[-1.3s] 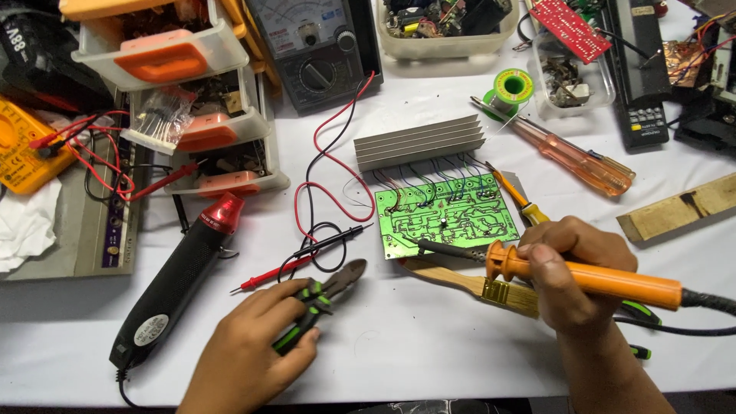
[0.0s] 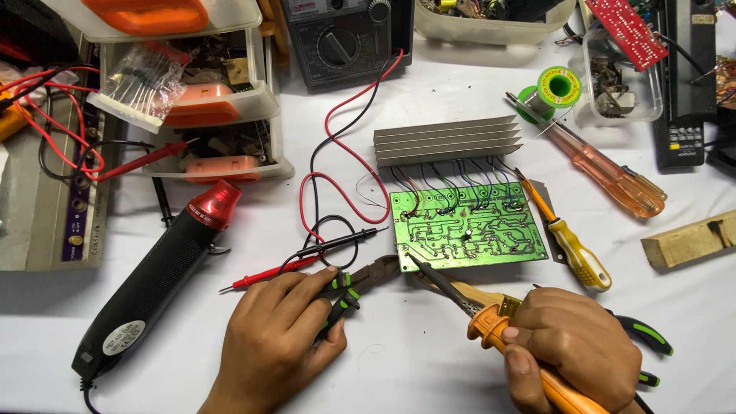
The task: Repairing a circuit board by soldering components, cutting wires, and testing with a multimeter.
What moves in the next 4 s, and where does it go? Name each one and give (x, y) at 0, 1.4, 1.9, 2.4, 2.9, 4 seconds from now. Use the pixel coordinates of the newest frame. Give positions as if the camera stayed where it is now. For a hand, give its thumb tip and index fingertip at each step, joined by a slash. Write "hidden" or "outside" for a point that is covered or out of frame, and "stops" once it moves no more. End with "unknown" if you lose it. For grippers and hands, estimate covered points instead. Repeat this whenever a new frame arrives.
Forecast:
orange soldering iron: (514, 344) outside outside outside outside outside
green and black wire cutters: (343, 291) (333, 289) (333, 289) (333, 290) (327, 278) (328, 279)
left hand: (332, 311)/(322, 311) (319, 318)/(310, 305) (319, 321)/(312, 307) (320, 321)/(313, 305) (316, 306)/(311, 288) (317, 302)/(309, 287)
right hand: (515, 344)/(514, 347) outside outside outside outside outside

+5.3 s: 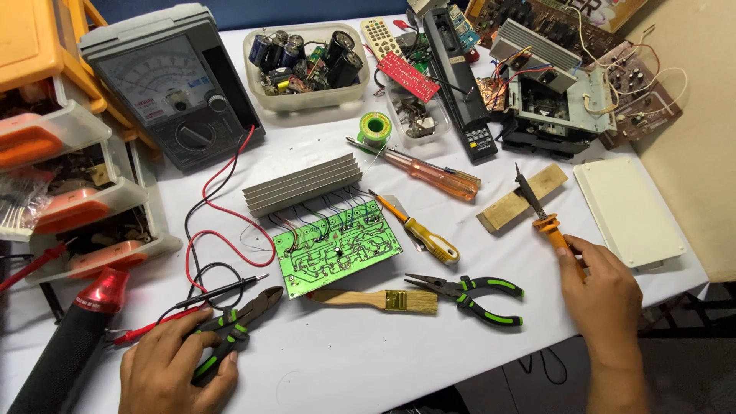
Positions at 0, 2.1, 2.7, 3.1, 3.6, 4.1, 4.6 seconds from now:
green circuit board with wired heatsink: (337, 248) (337, 248) (337, 248) (329, 250) (330, 243) (328, 245) (300, 266)
left hand: (228, 356)/(219, 340) (224, 366)/(210, 351) (232, 314)/(219, 290) (301, 205)/(295, 167) (306, 194)/(292, 177) (297, 195)/(295, 168) (248, 229)/(223, 229)
right hand: (566, 254)/(568, 238) (530, 267)/(541, 247) (394, 253)/(384, 226) (385, 257)/(377, 234) (392, 248)/(386, 222) (354, 193)/(341, 178) (267, 227)/(264, 228)

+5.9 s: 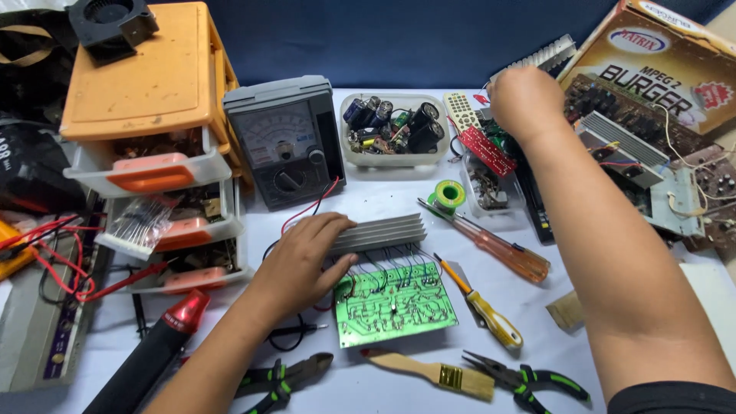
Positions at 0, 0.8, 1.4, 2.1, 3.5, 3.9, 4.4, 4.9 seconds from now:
green circuit board with wired heatsink: (393, 304) (397, 303) (391, 302) (385, 284) (379, 283) (381, 227) (379, 197) (372, 209)
left hand: (353, 258)/(354, 227) (342, 259)/(343, 220) (334, 250)/(333, 212) (319, 241)/(328, 216) (324, 241)/(335, 224) (308, 231)/(328, 213) (325, 237)/(330, 224) (326, 236)/(336, 217)
right hand: (493, 88)/(504, 100) (456, 99)/(445, 63) (371, 236)/(372, 216) (377, 230)/(373, 205) (407, 306)/(392, 287) (410, 220)/(407, 211) (405, 183)/(401, 177) (400, 203)/(393, 193)

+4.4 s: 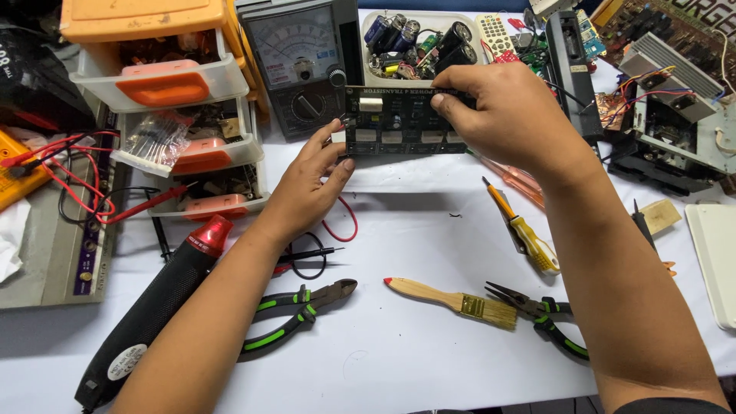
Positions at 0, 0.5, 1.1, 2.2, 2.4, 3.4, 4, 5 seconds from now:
green circuit board with wired heatsink: (408, 122) (401, 134) (403, 124) (400, 121) (402, 124) (392, 128) (408, 129) (408, 130)
left hand: (350, 163)/(353, 153) (351, 162)/(361, 144) (346, 151)/(352, 148) (342, 146)/(349, 139) (345, 147)/(351, 140) (340, 154)/(348, 146) stops
right hand: (440, 100)/(435, 96) (436, 121)/(428, 110) (495, 171)/(493, 159) (377, 196)/(368, 197) (387, 204)/(379, 205) (378, 149)/(383, 155) (351, 220)/(350, 210) (351, 227)/(349, 220)

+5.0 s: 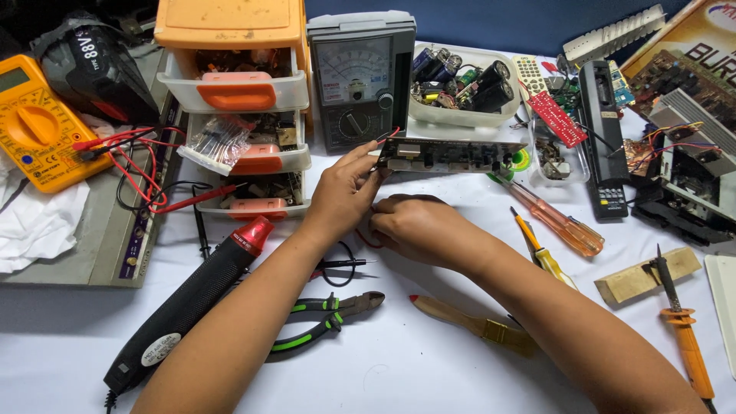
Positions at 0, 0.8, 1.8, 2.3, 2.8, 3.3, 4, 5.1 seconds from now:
green circuit board with wired heatsink: (451, 155) (452, 150) (445, 188) (442, 213) (434, 229) (437, 227) (444, 228) (443, 226)
left hand: (386, 170)/(392, 162) (386, 170)/(393, 163) (378, 184)/(397, 173) (384, 196)/(400, 184) (383, 208)/(400, 193) (383, 207)/(408, 187) (395, 260)/(410, 237) (386, 270)/(412, 253)
right hand: (385, 241)/(384, 234) (408, 202)/(409, 194) (472, 62)/(482, 60) (475, 146)/(468, 125) (442, 177)/(430, 156) (456, 173)/(451, 146) (497, 246)/(495, 221) (496, 251)/(528, 279)

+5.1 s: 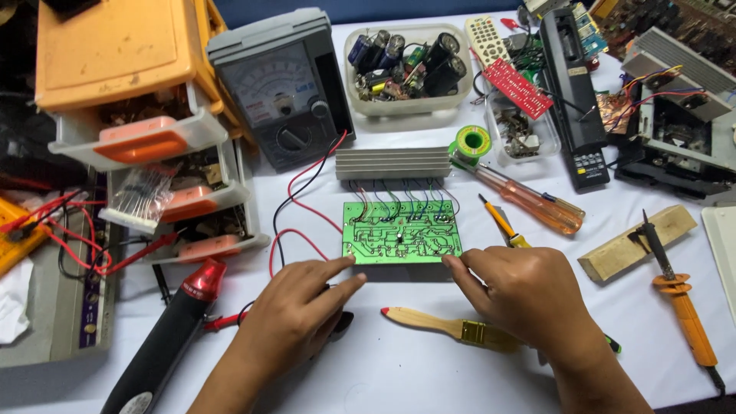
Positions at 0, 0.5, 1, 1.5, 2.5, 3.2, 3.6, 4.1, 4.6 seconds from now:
left hand: (339, 297)/(360, 277) (348, 306)/(366, 291) (352, 309)/(370, 292) (349, 301)/(369, 283) (524, 303)/(484, 201) (571, 274)/(518, 142) (573, 344)/(578, 238) (320, 217)/(309, 153) (311, 317)/(323, 282)
right hand: (451, 258)/(488, 283) (467, 261)/(439, 238) (427, 279)/(434, 251) (427, 272)/(447, 264) (391, 332)/(362, 256) (481, 252)/(420, 179) (586, 163)/(487, 103) (480, 208)/(507, 131) (531, 306)/(532, 262)

